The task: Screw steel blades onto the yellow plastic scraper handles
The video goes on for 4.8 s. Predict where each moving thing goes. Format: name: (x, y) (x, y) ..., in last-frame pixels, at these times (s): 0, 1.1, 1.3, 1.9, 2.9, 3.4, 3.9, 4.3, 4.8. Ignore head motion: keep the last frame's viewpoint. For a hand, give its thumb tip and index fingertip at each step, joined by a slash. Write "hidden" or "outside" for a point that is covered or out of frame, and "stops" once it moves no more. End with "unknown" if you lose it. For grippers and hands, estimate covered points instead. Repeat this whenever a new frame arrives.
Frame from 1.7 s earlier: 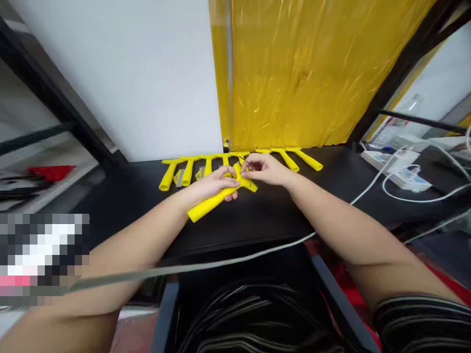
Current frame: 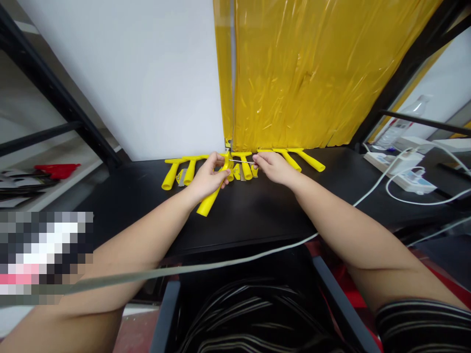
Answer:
yellow plastic scraper: (216, 190) (210, 182) (211, 183) (213, 185) (214, 179) (213, 181) (213, 178) (210, 171) (222, 179)
small red-handled screwdriver: (249, 162) (246, 164) (250, 163) (252, 157) (251, 154) (246, 157) (245, 160) (257, 155) (231, 189)
left hand: (232, 171)/(222, 164) (226, 168)/(220, 159) (225, 169)/(219, 159) (229, 169)/(222, 161) (226, 166)/(223, 155) (228, 165)/(223, 158) (226, 166)/(219, 153) (215, 158)/(204, 150) (226, 163)/(210, 154)
right hand: (250, 157)/(256, 168) (244, 159)/(248, 170) (242, 167)/(249, 163) (250, 152)/(257, 162) (251, 151)/(258, 159) (244, 160)/(250, 169) (244, 161)/(249, 168) (247, 166)/(251, 158) (223, 206)/(217, 182)

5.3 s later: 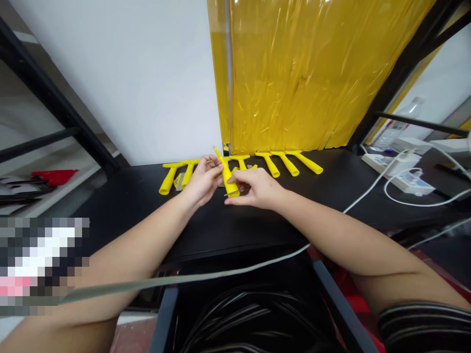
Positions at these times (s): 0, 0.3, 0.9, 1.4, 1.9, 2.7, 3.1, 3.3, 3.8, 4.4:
yellow plastic scraper: (228, 176) (231, 168) (255, 160) stops
small red-handled screwdriver: (231, 197) (233, 188) hidden hidden (257, 170) hidden hidden hidden hidden (298, 150)
left hand: (225, 168)/(216, 161) (227, 170)/(217, 162) (230, 174)/(225, 170) (234, 178)/(227, 174) (235, 179)/(229, 175) (227, 182)/(232, 180) (235, 188)/(242, 177) (236, 189)/(241, 180) (237, 189)/(243, 183) (253, 182)/(256, 176)
right hand: (225, 204)/(229, 190) (235, 188)/(235, 182) (257, 170)/(255, 163) (259, 177)/(257, 170) (259, 179)/(256, 170) (244, 184)/(241, 176) (245, 183)/(240, 175) (246, 183)/(243, 172) (256, 183)/(253, 170) (291, 157)/(293, 156)

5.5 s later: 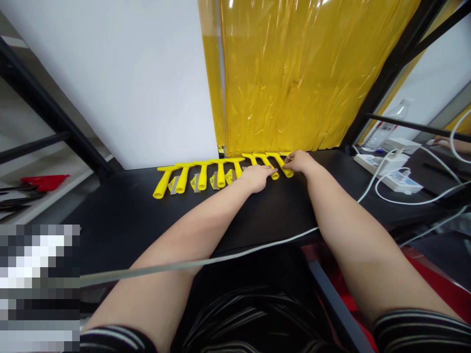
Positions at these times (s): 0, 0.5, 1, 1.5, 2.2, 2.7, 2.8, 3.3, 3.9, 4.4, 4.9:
yellow plastic scraper handle: (238, 168) (238, 168) (238, 168) (237, 173) (236, 173) (227, 157) (225, 153) (217, 134) (209, 152) (206, 160) (207, 166)
small red-handled screwdriver: (288, 160) (279, 160) (270, 160) (261, 161) (262, 161) (263, 161) (263, 162) (262, 166) hidden hidden hidden
left hand: (266, 176)/(277, 170) (265, 178)/(278, 170) (265, 179)/(280, 169) (235, 162)/(239, 160) (246, 185)/(244, 174) (240, 159)/(238, 157) (234, 151)/(234, 152) (218, 132)/(217, 134) (204, 162)/(188, 162) (209, 178)/(205, 159) (214, 175)/(209, 160)
right hand: (284, 169)/(285, 165) (298, 166)/(301, 163) (297, 162)/(301, 159) (256, 166)/(256, 162) (253, 176)/(256, 167) (257, 166)/(261, 162) (258, 167)/(261, 163) (258, 174)/(259, 168) (265, 162)/(260, 163) (253, 170)/(248, 170) (254, 176)/(246, 176)

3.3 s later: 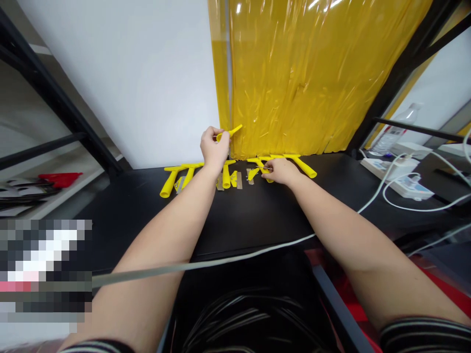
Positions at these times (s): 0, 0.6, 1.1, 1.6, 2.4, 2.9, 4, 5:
yellow plastic scraper handle: (224, 135) (217, 153) (217, 160) (218, 165) (221, 180) stops
small red-handled screwdriver: (266, 168) hidden hidden hidden (257, 183) (274, 199) stops
yellow triangular clamp plate: (253, 174) (253, 174) (252, 176) (253, 181) (259, 198) stops
steel scraper blade: (250, 176) (250, 176) (250, 176) (250, 176) (250, 176) (250, 176) (249, 178) (261, 164)
left hand: (224, 134)/(223, 136) (210, 162)/(195, 163) (215, 178)/(211, 160) (219, 175)/(215, 161) (224, 189)/(222, 180) (220, 190)/(222, 180) (220, 186)/(225, 179) (216, 184)/(223, 179)
right hand: (262, 176)/(264, 170) (269, 164)/(265, 165) (257, 172)/(252, 172) (258, 177)/(250, 178) (264, 190)/(266, 186) (266, 190)/(268, 190) (251, 183)/(252, 178) (259, 162)/(257, 163)

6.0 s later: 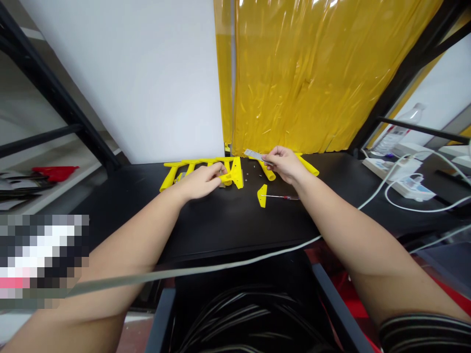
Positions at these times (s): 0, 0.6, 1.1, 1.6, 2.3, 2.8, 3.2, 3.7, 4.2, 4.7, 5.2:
yellow triangular clamp plate: (262, 195) (262, 195) (262, 195) (262, 195) (262, 195) (262, 195) (262, 195) (258, 185) (265, 160) (251, 164) (243, 175)
steel scraper blade: (257, 157) (253, 161) (245, 168) (247, 170) (245, 176) (244, 178) (244, 182) stops
left hand: (218, 180)/(225, 176) (232, 184)/(229, 176) (232, 185)/(230, 176) (235, 186)/(232, 176) (235, 187)/(233, 177) (233, 186)/(241, 174) (233, 191)/(242, 180) (233, 192)/(242, 181) (234, 189)/(241, 178) (234, 188)/(241, 176) (234, 188)/(237, 181)
right hand: (260, 157)/(271, 155) (254, 164)/(250, 164) (249, 171)/(242, 166) (245, 174)/(251, 161) (241, 179)/(244, 173) (249, 164)/(249, 164) (267, 192)/(259, 189) (263, 185)/(263, 183) (257, 168)/(261, 161) (255, 174)/(254, 163) (242, 185)/(244, 175)

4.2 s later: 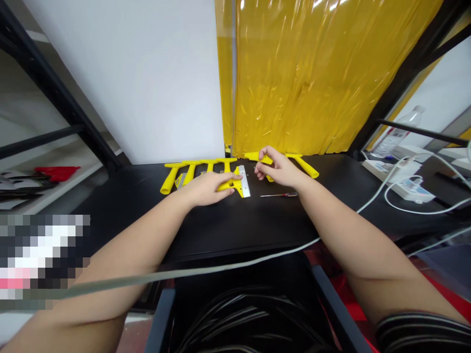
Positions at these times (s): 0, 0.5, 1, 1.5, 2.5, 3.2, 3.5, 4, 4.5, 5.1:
yellow triangular clamp plate: (265, 162) (250, 166) (243, 176) (244, 176) (240, 181) (241, 180) (241, 180) (241, 180) (238, 178) (235, 175)
left hand: (234, 190)/(241, 179) (234, 189)/(241, 177) (234, 189)/(237, 182) (233, 188)/(237, 180) (233, 188)/(239, 177) (232, 189)/(238, 180) (232, 189)/(235, 181) (232, 189)/(234, 180) (231, 186)/(236, 178) (228, 186)/(231, 176)
right hand: (257, 169)/(260, 162) (254, 176)/(254, 164) (241, 186)/(244, 176) (246, 177)/(245, 172) (240, 182)/(245, 174) (243, 176)/(245, 173) (242, 176)/(246, 175) (240, 183)/(244, 178) (249, 172)/(246, 174) (250, 179)/(244, 179)

